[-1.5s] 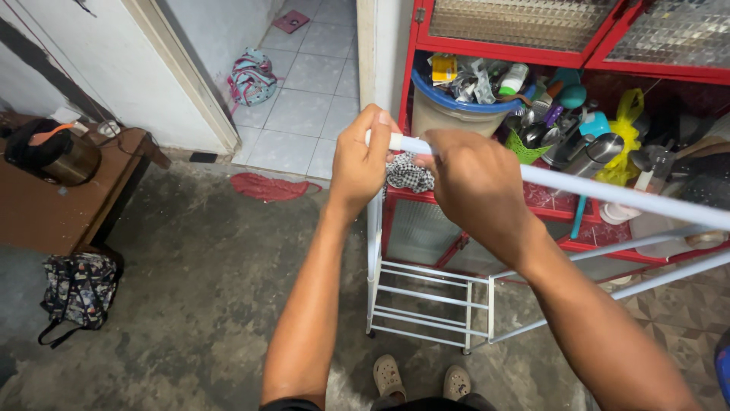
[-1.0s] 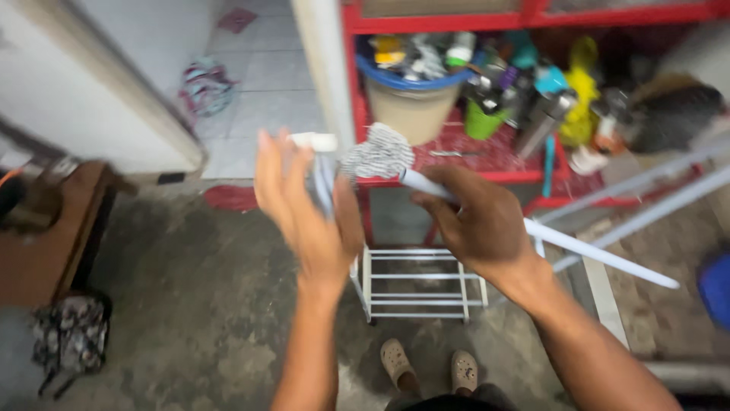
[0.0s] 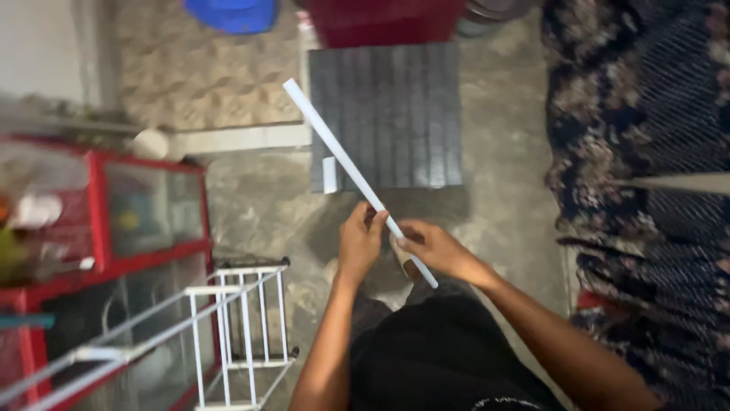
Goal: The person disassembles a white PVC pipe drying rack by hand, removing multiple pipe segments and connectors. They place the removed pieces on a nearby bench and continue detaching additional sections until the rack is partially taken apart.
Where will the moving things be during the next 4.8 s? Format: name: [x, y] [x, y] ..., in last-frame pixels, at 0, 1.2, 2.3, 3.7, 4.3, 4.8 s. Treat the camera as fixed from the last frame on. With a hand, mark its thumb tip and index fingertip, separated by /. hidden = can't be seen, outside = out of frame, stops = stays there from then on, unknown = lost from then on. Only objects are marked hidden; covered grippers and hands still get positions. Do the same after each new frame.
long white PVC pipe: [359, 183] [456, 77] [453, 65] [425, 175] [425, 175] hidden
white PVC drying rack: [240, 331] [240, 331] [240, 331] [240, 331] [240, 331] outside
left hand: [383, 212]/[382, 208] [433, 167]/[432, 164] [436, 165]/[435, 162] [298, 284]/[304, 273] outside outside
right hand: [399, 241]/[393, 226] [455, 130]/[464, 125] [454, 123]/[460, 121] [304, 283]/[299, 276] outside outside

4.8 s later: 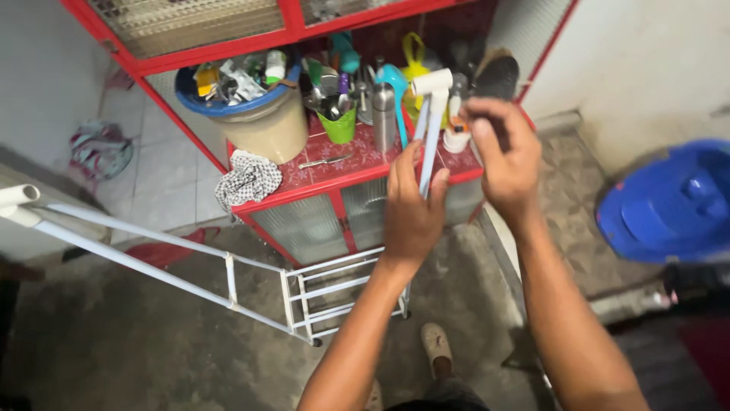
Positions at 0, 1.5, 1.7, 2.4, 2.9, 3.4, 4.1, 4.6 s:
white PVC drying rack: [342, 291] [312, 359] [315, 363] [358, 338] [410, 319] [428, 316] [414, 308] [419, 310]
white plastic pipe connector: [432, 85] [382, 249] [390, 249] [387, 244] hidden hidden hidden hidden
left hand: [444, 171]/[418, 143] [388, 281]/[372, 260] [392, 281]/[372, 264] [420, 281]/[397, 264] [443, 245]/[418, 242] [429, 246]/[410, 240] [438, 254]/[427, 242] [433, 243]/[417, 236]
right hand: [481, 125]/[473, 110] [357, 252]/[371, 266] [366, 246]/[381, 260] [432, 246]/[391, 253] [400, 257]/[394, 262] [408, 264]/[395, 261] [400, 266]/[398, 271] [397, 267]/[403, 275]

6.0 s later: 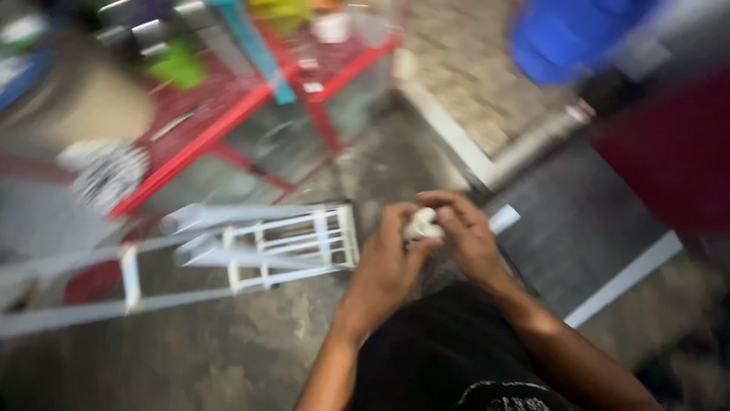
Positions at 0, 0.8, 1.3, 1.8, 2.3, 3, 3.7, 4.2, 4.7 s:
white PVC drying rack: [274, 245] [274, 245] [274, 245] [274, 245] [274, 245] [274, 245] [274, 245] [274, 245] [193, 341]
white plastic pipe connector: [423, 225] [523, 230] [511, 203] [510, 201] [493, 203] [493, 203] [493, 203] [493, 203] hidden
left hand: [434, 239]/[416, 205] [548, 222]/[557, 205] [524, 195]/[527, 188] [520, 194]/[524, 187] [511, 200]/[517, 184] [457, 211]/[452, 201] [248, 360]/[232, 349] [146, 360]/[127, 355] [87, 337]/[57, 341]
right hand: [441, 209]/[424, 195] [545, 228]/[543, 220] [519, 214]/[525, 210] [519, 211]/[527, 207] [522, 210]/[534, 205] [466, 217]/[460, 207] [294, 357]/[280, 349] [217, 356]/[209, 343] [149, 336]/[141, 324]

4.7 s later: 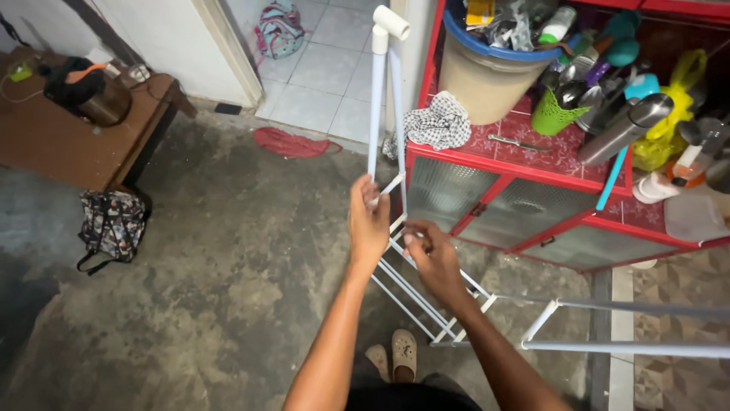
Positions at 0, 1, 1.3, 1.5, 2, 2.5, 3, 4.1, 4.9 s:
white PVC drying rack: [424, 280] [372, 206] [380, 202] [382, 195] [386, 187] [388, 186] [386, 186] [380, 181] [377, 181]
white plastic pipe connector: [388, 26] [390, 46] [394, 45] [398, 43] [404, 52] [405, 53] [407, 52] [406, 46] [416, 45]
left hand: [384, 194]/[369, 174] [364, 65]/[370, 70] [373, 64]/[376, 70] [374, 59]/[385, 56] [380, 67]/[387, 66] [381, 71]/[385, 69] [383, 73]/[389, 64] [382, 65]/[384, 55] [385, 61]/[388, 62]
right hand: [408, 240]/[408, 226] [351, 11]/[354, 5] [355, 16]/[356, 12] [350, 17]/[361, 20] outside/[368, 17] outside/[367, 17] outside/[368, 19] outside/[369, 15] outside/[377, 13]

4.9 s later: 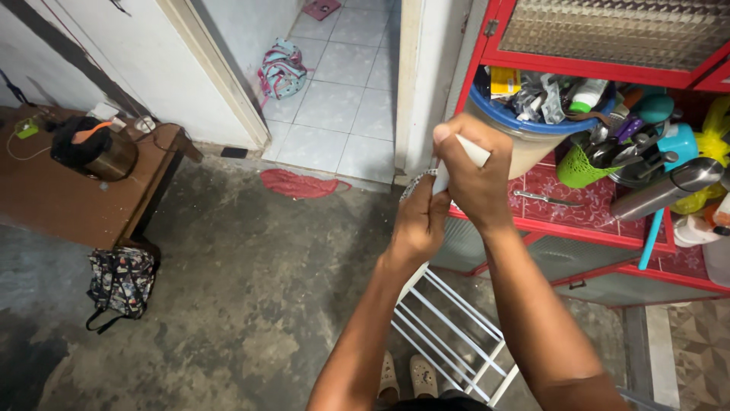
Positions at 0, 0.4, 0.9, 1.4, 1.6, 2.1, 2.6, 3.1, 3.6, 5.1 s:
white plastic pipe connector: [465, 153] [457, 148] [459, 146] [466, 135] [469, 142] [460, 162] [469, 163] [466, 168] [452, 164] [485, 145]
left hand: [443, 189]/[444, 185] [444, 199]/[441, 176] [469, 165]/[454, 136] [487, 146]/[441, 142] [482, 158]/[454, 141] [458, 191]/[461, 149] [445, 194]/[491, 169] [462, 180]/[457, 163] [445, 202]/[435, 140] [479, 185]/[486, 166]
right hand: [440, 128]/[440, 150] [438, 160]/[436, 133] [442, 173]/[425, 182] [422, 177]/[415, 167] [425, 170]/[412, 171] [431, 182]/[424, 180] [459, 182]/[438, 192] [433, 191]/[423, 199] [446, 182]/[436, 182] [451, 187]/[433, 192]

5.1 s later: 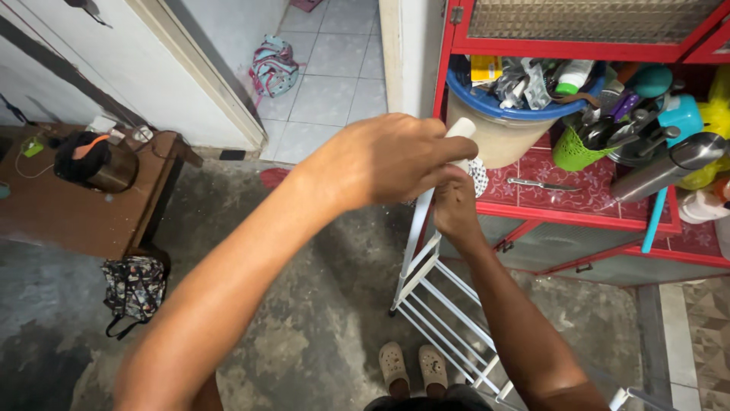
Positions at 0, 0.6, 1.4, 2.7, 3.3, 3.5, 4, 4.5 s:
white plastic pipe connector: [459, 135] [453, 142] [451, 131] hidden [458, 170] [471, 174] hidden hidden
left hand: [455, 177]/[462, 156] [454, 164]/[455, 152] [463, 136]/[429, 139] [482, 166]/[435, 148] [452, 194]/[496, 167] [444, 175]/[491, 157] [456, 191]/[434, 174] [461, 191]/[424, 147]
right hand: [437, 177]/[421, 184] [434, 182]/[430, 196] [445, 176]/[422, 177] [418, 190]/[421, 172] [447, 186]/[431, 180] [450, 190]/[434, 191] [439, 211]/[429, 206] [429, 201]/[422, 213]

